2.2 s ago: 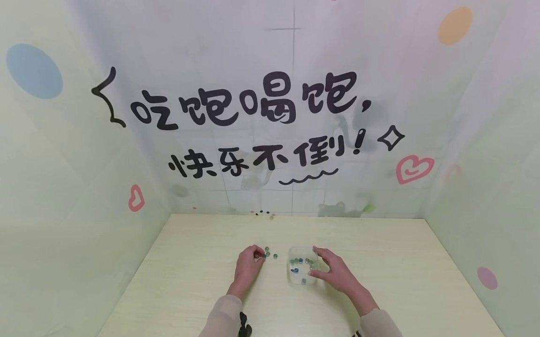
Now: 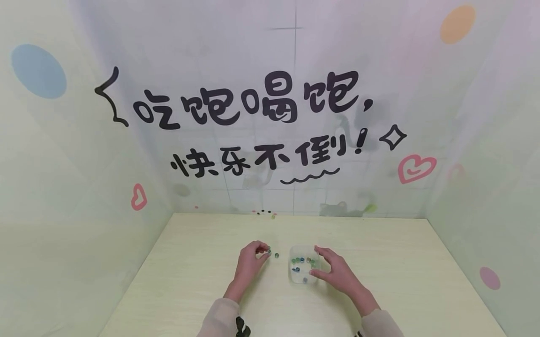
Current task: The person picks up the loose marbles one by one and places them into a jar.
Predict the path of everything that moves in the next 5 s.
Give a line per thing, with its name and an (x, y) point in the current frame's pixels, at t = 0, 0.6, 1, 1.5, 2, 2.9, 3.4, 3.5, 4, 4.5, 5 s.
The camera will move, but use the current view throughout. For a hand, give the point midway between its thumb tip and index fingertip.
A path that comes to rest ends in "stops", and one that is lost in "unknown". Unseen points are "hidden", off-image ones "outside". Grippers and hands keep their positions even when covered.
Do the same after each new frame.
blue glass marble: (270, 254) (276, 253) (281, 256) (287, 260) (291, 261) (295, 269) stops
left hand: (262, 251) (269, 252) (273, 255) (279, 259) (283, 261) (281, 259) (277, 257) (276, 256) (273, 252) (270, 250) (266, 249)

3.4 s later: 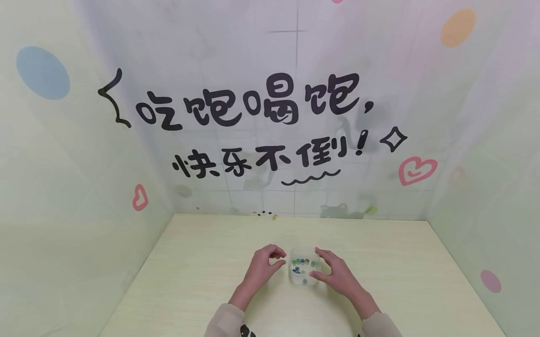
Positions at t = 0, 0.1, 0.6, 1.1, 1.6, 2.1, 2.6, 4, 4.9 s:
left hand: (278, 257) (277, 257) (274, 253) (271, 251) (267, 250) stops

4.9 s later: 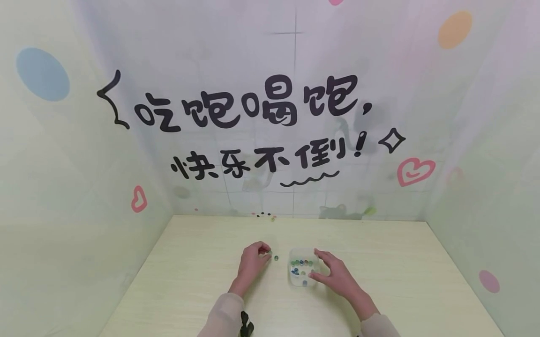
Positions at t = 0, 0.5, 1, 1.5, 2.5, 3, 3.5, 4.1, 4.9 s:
green glass marble: (271, 253) (275, 250) (280, 255) (287, 260) (293, 264) hidden hidden hidden hidden
left hand: (264, 252) (267, 251) (272, 254) (280, 259) (286, 262) (284, 260) (279, 255) (272, 251) (269, 253)

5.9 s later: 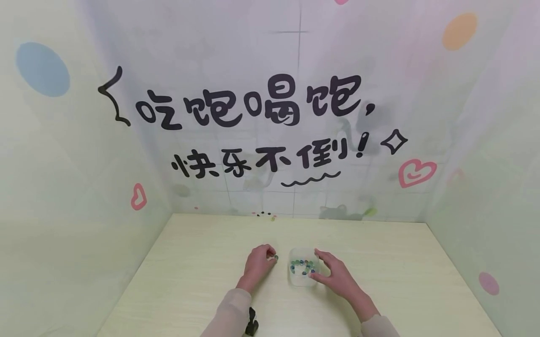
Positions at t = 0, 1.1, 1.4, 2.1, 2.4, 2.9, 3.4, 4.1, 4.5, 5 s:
dark green glass marble: (276, 257) (276, 257) (277, 255) (284, 254) (287, 256) (292, 260) hidden hidden hidden hidden
left hand: (269, 257) (269, 256) (270, 255) (276, 253) (279, 256) (284, 258) (280, 254) (264, 249) stops

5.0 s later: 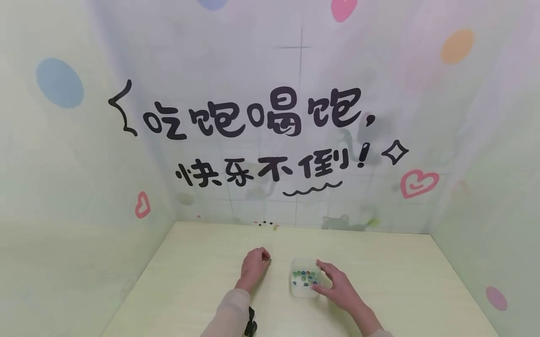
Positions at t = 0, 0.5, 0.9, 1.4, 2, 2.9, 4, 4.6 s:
green glass marble: (270, 259) (270, 259) (271, 258) (276, 255) (284, 258) (300, 270) hidden hidden
left hand: (262, 260) (262, 260) (263, 259) (268, 256) (276, 258) (292, 268) (266, 242) (266, 231)

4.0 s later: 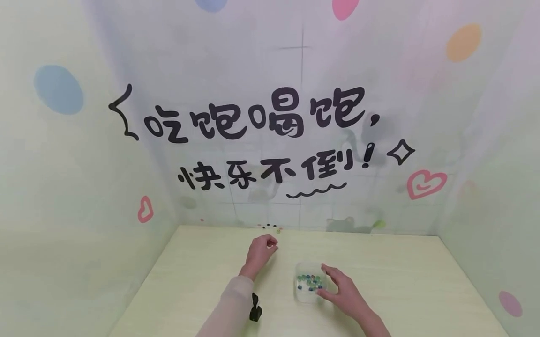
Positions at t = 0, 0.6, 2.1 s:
left hand: (270, 245) (269, 234) (277, 240)

